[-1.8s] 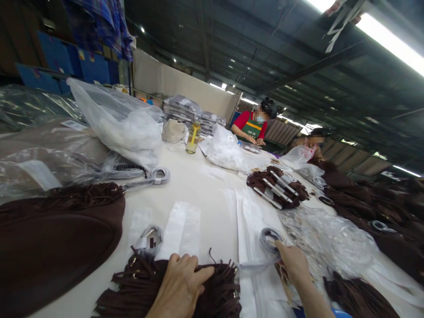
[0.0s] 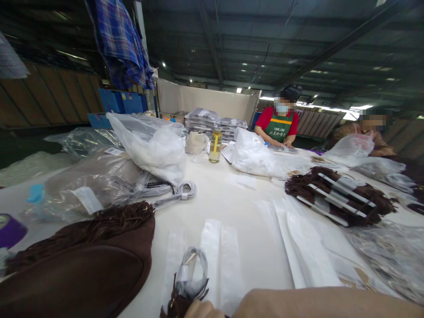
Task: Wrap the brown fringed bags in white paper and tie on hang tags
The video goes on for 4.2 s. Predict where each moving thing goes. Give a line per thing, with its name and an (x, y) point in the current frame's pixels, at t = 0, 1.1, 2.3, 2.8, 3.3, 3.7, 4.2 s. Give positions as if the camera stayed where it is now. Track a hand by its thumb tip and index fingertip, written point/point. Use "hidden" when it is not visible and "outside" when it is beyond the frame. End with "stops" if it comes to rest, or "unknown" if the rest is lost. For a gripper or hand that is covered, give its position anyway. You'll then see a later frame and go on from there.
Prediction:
white paper strip: (209, 252) (209, 252) (209, 252) (209, 252) (209, 252) outside (149, 298)

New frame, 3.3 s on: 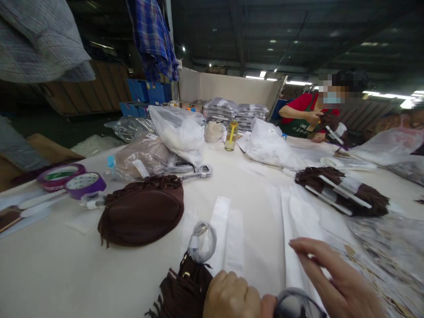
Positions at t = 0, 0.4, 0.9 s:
brown fringed bag: (192, 296) outside outside
white paper strip: (219, 225) outside (186, 248)
left hand: (266, 282)/(252, 299) (242, 253)/(222, 261) (238, 202)/(213, 208)
right hand: (300, 262)/(292, 253) outside/(317, 297) unknown

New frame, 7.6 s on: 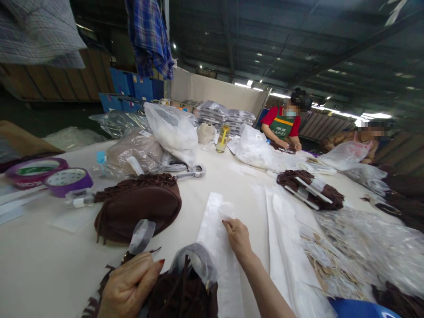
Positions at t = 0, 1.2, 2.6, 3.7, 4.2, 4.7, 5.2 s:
brown fringed bag: hidden (221, 268) outside outside outside outside (215, 317)
white paper strip: (213, 230) (223, 218) (222, 288) (222, 284) (227, 295) (225, 310) (219, 291)
right hand: (223, 221)/(224, 229) (230, 217)/(231, 218) (233, 317)/(215, 308) outside/(220, 317) outside/(213, 314) outside/(212, 313) outside

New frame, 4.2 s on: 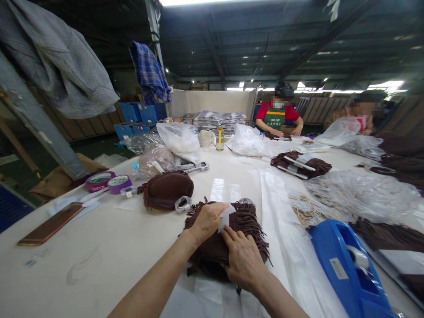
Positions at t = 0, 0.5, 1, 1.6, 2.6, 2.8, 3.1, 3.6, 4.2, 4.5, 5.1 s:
white folded foam sheet: hidden hidden hidden hidden hidden outside (233, 299) (229, 288) (237, 269) stops
left hand: (224, 212)/(233, 210) (224, 199)/(231, 198) (220, 249)/(231, 240) (223, 259)/(233, 245) (208, 255)/(230, 249) (206, 255)/(230, 252) (206, 255)/(231, 249) (206, 256)/(230, 253) (212, 267)/(229, 245) (213, 278)/(227, 243) (217, 269)/(228, 244)
right hand: (228, 264)/(221, 232) (225, 260)/(220, 232) (232, 265)/(223, 242) outside unknown

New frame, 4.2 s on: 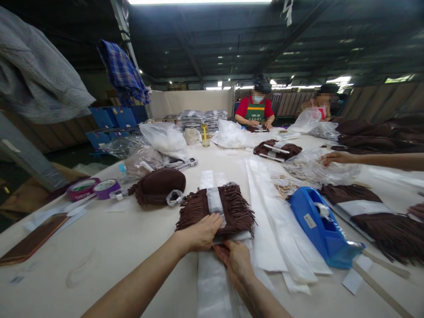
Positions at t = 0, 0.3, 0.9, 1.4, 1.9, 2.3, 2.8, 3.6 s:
brown fringed bag: (216, 210) (215, 212) (215, 214) (215, 213) (216, 209) (216, 201) (217, 199) (210, 211)
white paper strip: (215, 202) (214, 201) (214, 203) (215, 203) (214, 199) (213, 192) (212, 191) (209, 200)
white folded foam sheet: (233, 237) (238, 235) (235, 237) (236, 237) (233, 225) (228, 207) (227, 204) (230, 234)
left hand: (212, 242)/(225, 222) (214, 251)/(223, 221) (216, 244)/(224, 222) (214, 243)/(223, 222) (213, 233)/(222, 217) (210, 217)/(218, 208) (209, 214)/(215, 208) (214, 234)/(219, 223)
right hand: (222, 239)/(226, 240) (223, 243)/(225, 243) (235, 256)/(235, 249) (231, 248)/(235, 246) (247, 248)/(244, 241) (240, 255)/(236, 251) (238, 251)/(233, 254) (226, 260)/(221, 264)

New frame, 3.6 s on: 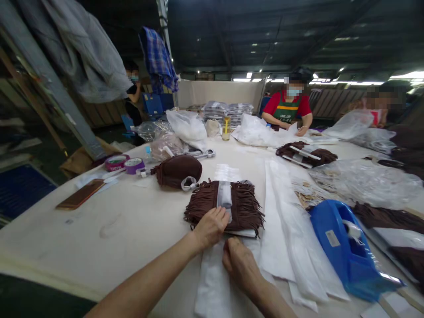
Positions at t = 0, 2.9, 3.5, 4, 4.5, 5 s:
white paper strip: (225, 196) (228, 202) (230, 202) (229, 200) (228, 201) (228, 205)
right hand: (234, 258)/(228, 259) (234, 186)/(231, 189) (238, 188)/(232, 186) (238, 205)/(229, 203) (236, 219)/(226, 212) (240, 257)/(226, 246)

